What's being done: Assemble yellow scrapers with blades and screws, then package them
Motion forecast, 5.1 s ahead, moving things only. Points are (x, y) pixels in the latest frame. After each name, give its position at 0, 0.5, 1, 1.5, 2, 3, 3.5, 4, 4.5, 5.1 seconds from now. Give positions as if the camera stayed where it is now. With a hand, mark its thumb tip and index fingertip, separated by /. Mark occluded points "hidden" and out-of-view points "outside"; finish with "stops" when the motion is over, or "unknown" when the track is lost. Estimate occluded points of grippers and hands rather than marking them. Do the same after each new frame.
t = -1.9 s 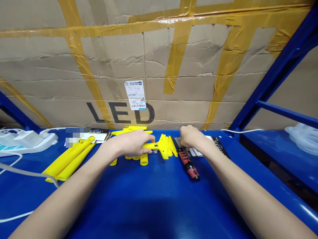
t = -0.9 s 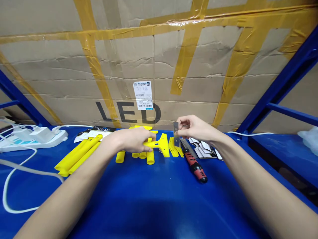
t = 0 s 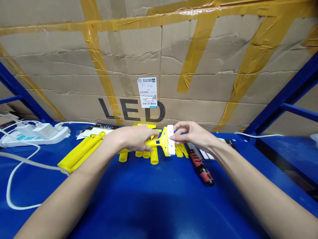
yellow scraper handle: (151, 143) (151, 143) (149, 143) (149, 144) (150, 145) (148, 144) (149, 143) (150, 141) (151, 138) (145, 137)
metal scraper blade: (171, 140) (171, 144) (169, 143) (168, 145) (169, 145) (167, 144) (172, 146) (170, 146) (170, 142) (160, 142)
yellow clamp plate: hidden hidden hidden (182, 146) (183, 148) (174, 138) (168, 145) (166, 144) (166, 141) (155, 142)
left hand: (150, 150)/(153, 142) (152, 151)/(156, 143) (150, 150)/(155, 139) (150, 152)/(155, 141) (150, 153)/(155, 143) (149, 151)/(152, 142) (154, 151)/(153, 145) (164, 146)/(156, 147) (164, 143)/(155, 144) (154, 143)/(145, 142)
right hand: (169, 138)/(172, 133) (168, 142)/(166, 131) (170, 129)/(171, 126) (185, 147)/(180, 138) (186, 143)/(185, 142) (171, 136)/(172, 127) (165, 145)/(166, 136) (166, 145)/(169, 138) (174, 122)/(174, 126) (174, 149)/(171, 150)

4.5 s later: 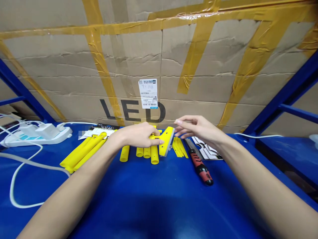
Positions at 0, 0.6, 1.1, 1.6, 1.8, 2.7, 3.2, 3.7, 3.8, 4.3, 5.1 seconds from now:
yellow scraper handle: (152, 138) (146, 137) (144, 137) (144, 138) (144, 138) (144, 137) (142, 137) (142, 138) (142, 138) (145, 138) (134, 141)
metal scraper blade: (170, 142) (160, 143) (157, 142) (158, 145) (159, 145) (160, 147) (158, 144) (158, 145) (158, 145) (162, 148) hidden
yellow clamp plate: (166, 141) (156, 142) (154, 142) (154, 143) (155, 143) (156, 145) (154, 142) (154, 144) (154, 144) (158, 146) (157, 138)
left hand: (164, 143)/(156, 144) (155, 143)/(145, 143) (152, 143)/(140, 144) (153, 145)/(142, 146) (153, 145)/(143, 146) (156, 147)/(143, 148) (152, 146)/(138, 145) (154, 146)/(140, 146) (154, 146)/(140, 146) (157, 147)/(144, 148) (155, 139)/(142, 144)
right hand: (174, 122)/(175, 126) (174, 149)/(171, 150) (172, 150)/(168, 151) (175, 153)/(172, 153) (175, 153)/(172, 154) (167, 139)/(166, 145) (173, 151)/(173, 153) (174, 151)/(172, 153) (174, 152)/(173, 153) (168, 146)/(173, 145) (168, 146)/(168, 150)

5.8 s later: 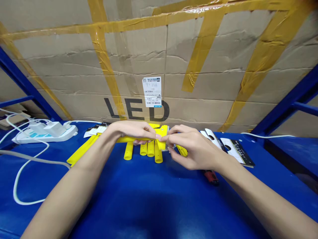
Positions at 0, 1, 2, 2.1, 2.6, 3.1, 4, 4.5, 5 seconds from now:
yellow scraper handle: (138, 139) (138, 140) (153, 135) (153, 135) (160, 136) (156, 135) (145, 141) (138, 136) (142, 140)
metal scraper blade: hidden (169, 140) (174, 140) (176, 138) (181, 137) (177, 133) (170, 127) (162, 123) (166, 120)
yellow clamp plate: (162, 137) (165, 140) (169, 140) (171, 137) (176, 136) (173, 132) hidden hidden hidden
left hand: (162, 141)/(146, 143) (164, 143)/(149, 144) (166, 143)/(162, 133) (164, 141)/(170, 129) (167, 139)/(176, 141) (169, 138)/(171, 134) (158, 135)/(162, 128) (152, 130)/(154, 124) (159, 128)/(159, 121)
right hand: (172, 148)/(169, 150) (170, 140)/(176, 143) (169, 141)/(173, 142) (171, 140)/(174, 140) (176, 138)/(179, 138) (180, 128)/(189, 136) (176, 144)/(176, 139) (178, 153)/(176, 150) (178, 156)/(175, 161)

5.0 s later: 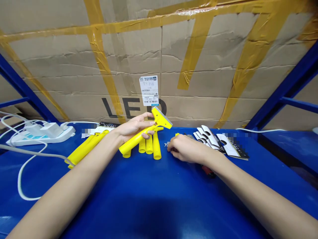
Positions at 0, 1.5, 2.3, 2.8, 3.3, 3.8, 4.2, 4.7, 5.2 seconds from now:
yellow scraper handle: (141, 137) (141, 152) (142, 152) (142, 152) (137, 146) (139, 150) (142, 151) (145, 154) (145, 159)
metal scraper blade: (163, 116) (163, 125) (164, 125) (165, 126) (158, 123) (161, 126) (163, 127) (166, 131) (168, 131)
small silver screw: hidden (168, 136) (169, 137) (168, 136) (160, 130) (164, 134) (166, 136) hidden hidden
left hand: (157, 124)/(157, 118) (157, 136)/(155, 129) (159, 137)/(158, 129) (159, 137)/(157, 130) (151, 131)/(150, 125) (154, 134)/(153, 128) (157, 136)/(154, 130) (162, 140)/(158, 135) (166, 144)/(161, 138)
right hand: (176, 152)/(173, 157) (169, 134)/(169, 136) (170, 137)/(172, 133) (167, 136)/(169, 126) (174, 145)/(170, 147) (175, 149)/(176, 152) (181, 156)/(178, 159) (167, 133)/(169, 127) (167, 137)/(170, 131)

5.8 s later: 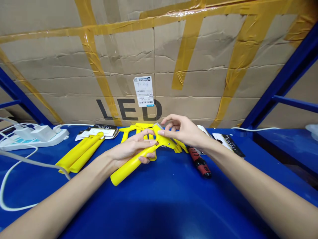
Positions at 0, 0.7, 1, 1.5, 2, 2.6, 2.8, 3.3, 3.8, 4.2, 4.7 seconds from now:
yellow scraper handle: (139, 159) (144, 162) (143, 162) (143, 166) (141, 166) (141, 165) (141, 166) (141, 166) (141, 166) (142, 167) (146, 169)
small silver screw: hidden (172, 142) (172, 142) (168, 144) (166, 143) (166, 143) (166, 143) (166, 143) (166, 143) (167, 144) (165, 142)
red and black screwdriver: (198, 160) (200, 161) (203, 148) (219, 137) (213, 143) (209, 145) (209, 145) (209, 145) (209, 145) (208, 146) (206, 146)
right hand: (158, 132)/(162, 124) (192, 155)/(204, 154) (197, 147)/(202, 146) (219, 136)/(211, 135) (213, 146)/(211, 139) (212, 149)/(209, 141) (211, 149)/(208, 141) (211, 149)/(208, 141) (211, 149)/(209, 142) (210, 147)/(208, 142) (214, 137)/(212, 143)

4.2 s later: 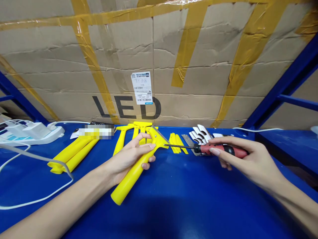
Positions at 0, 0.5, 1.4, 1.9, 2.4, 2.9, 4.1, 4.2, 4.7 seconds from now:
yellow scraper handle: (137, 169) (141, 172) (140, 169) (141, 169) (142, 174) (142, 173) (142, 173) (142, 173) (139, 170)
metal scraper blade: (161, 135) (160, 134) (152, 128) (153, 130) (156, 132) (155, 133) (155, 132) (155, 132) (152, 130)
small silver screw: (164, 145) (162, 142) (154, 136) (155, 138) (158, 140) (158, 142) (159, 141) (159, 141) (155, 139)
small silver screw: (155, 137) (154, 136) (148, 132) (149, 133) (152, 135) (151, 136) (151, 135) (152, 135) (149, 133)
red and black screwdriver: (209, 149) (204, 148) (195, 136) (196, 139) stops
left hand: (157, 145)/(151, 139) (159, 143)/(150, 139) (156, 139)/(144, 137) stops
right hand: (210, 149)/(208, 143) (215, 138)/(213, 145) (208, 123)/(204, 127) (208, 133)/(206, 128) (212, 128)/(206, 133) (210, 132)/(203, 132) (212, 130)/(208, 136) (213, 130)/(207, 136) (206, 141)/(202, 139)

